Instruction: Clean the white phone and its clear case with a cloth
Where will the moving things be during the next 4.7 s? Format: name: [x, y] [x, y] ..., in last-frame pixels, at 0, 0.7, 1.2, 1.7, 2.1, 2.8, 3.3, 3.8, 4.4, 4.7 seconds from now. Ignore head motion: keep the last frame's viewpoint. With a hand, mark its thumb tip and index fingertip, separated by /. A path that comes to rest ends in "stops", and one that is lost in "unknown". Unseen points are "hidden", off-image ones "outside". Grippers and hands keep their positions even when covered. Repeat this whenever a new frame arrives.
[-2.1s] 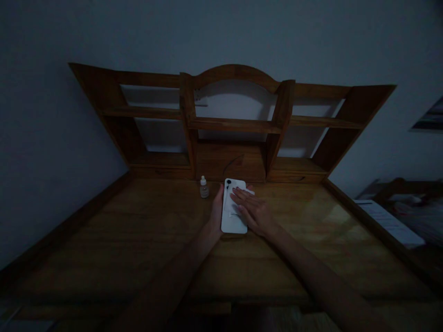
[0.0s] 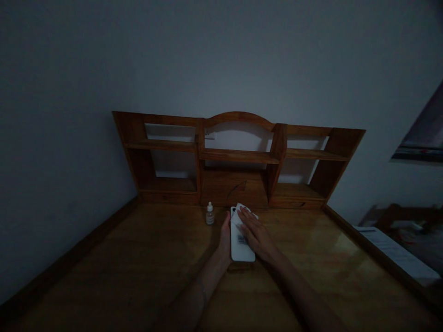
white cleaning cloth: [245, 218] [242, 228] [246, 217] [247, 217] [243, 226] [247, 217] [245, 222] [243, 230] [245, 228] [249, 225]
right hand: [242, 229]/[238, 212] [245, 228]/[235, 225] [244, 225]/[238, 211] [246, 227]/[240, 211] [241, 235]/[233, 221] [242, 229]/[239, 210] [241, 231]/[237, 214] [240, 235]/[232, 223] [244, 229]/[234, 221] [248, 224]/[239, 216]

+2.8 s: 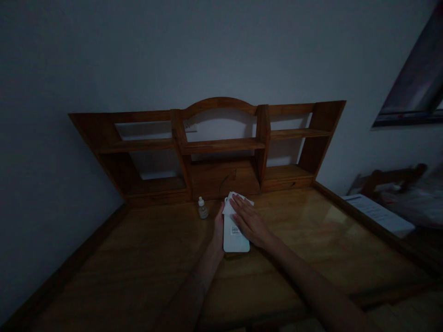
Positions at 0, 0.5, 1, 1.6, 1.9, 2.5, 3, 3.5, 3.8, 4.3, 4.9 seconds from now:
white cleaning cloth: [238, 206] [237, 210] [236, 218] [237, 216] [242, 213] [239, 208] [238, 211] [236, 218] [235, 218] [236, 219] [241, 212]
right hand: [235, 218]/[230, 200] [234, 220]/[228, 204] [233, 224]/[224, 214] [236, 217]/[226, 211] [240, 212]/[231, 205] [236, 216]/[231, 201] [235, 218]/[228, 205] [232, 223]/[223, 216] [232, 222]/[222, 216] [235, 220]/[225, 214] [237, 215]/[230, 205]

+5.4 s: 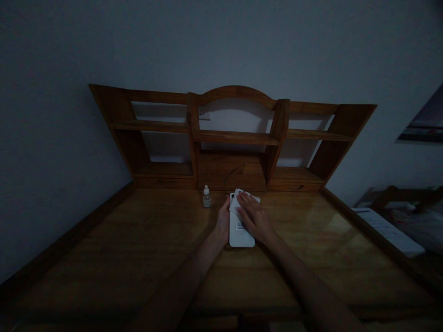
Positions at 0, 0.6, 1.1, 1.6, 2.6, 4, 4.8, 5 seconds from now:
white phone: [241, 220] [237, 217] [235, 213] [236, 215] stops
white cleaning cloth: [246, 203] [242, 211] [234, 229] [243, 206] [239, 221] [231, 231] [242, 236] [243, 225]
right hand: [240, 211]/[236, 195] [237, 217]/[229, 207] [236, 225]/[226, 226] [240, 211]/[234, 198] [234, 238]/[232, 214] [221, 247]/[226, 219] [241, 253]/[240, 226] [239, 241]/[240, 216]

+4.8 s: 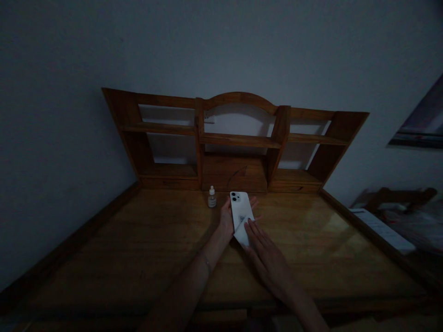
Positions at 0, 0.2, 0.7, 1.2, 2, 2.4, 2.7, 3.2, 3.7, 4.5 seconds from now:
white cleaning cloth: [248, 233] [249, 223] [246, 213] [239, 231] [249, 222] [252, 205] [252, 202] [247, 217] [245, 216] [239, 234]
right hand: [248, 250]/[246, 225] [246, 238]/[246, 215] [234, 225]/[239, 203] [230, 247]/[232, 220] [246, 237]/[247, 214] [244, 215]/[249, 195] [243, 210]/[248, 193] [239, 230]/[244, 208] [233, 227]/[239, 205] [228, 250]/[232, 223]

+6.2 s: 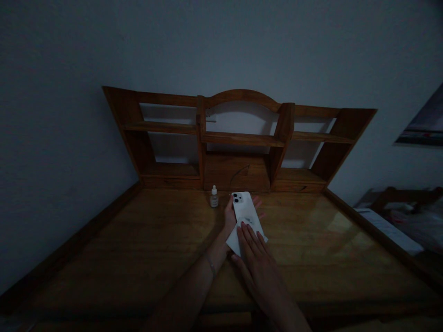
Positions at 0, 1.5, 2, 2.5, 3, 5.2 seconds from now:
white cleaning cloth: [245, 240] [255, 206] [253, 215] [251, 224] [252, 237] [243, 203]
right hand: [236, 257]/[238, 228] [248, 217]/[253, 196] unknown

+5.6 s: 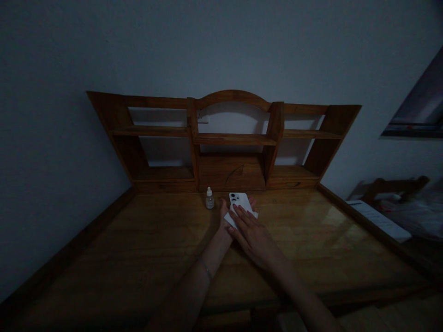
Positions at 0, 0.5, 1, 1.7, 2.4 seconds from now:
white cleaning cloth: [239, 218] [250, 227] [253, 211] [248, 219] [243, 238]
right hand: [231, 231]/[228, 211] [251, 246]/[249, 221] [244, 225]/[247, 202] [239, 237]/[247, 209] [229, 257]/[233, 226]

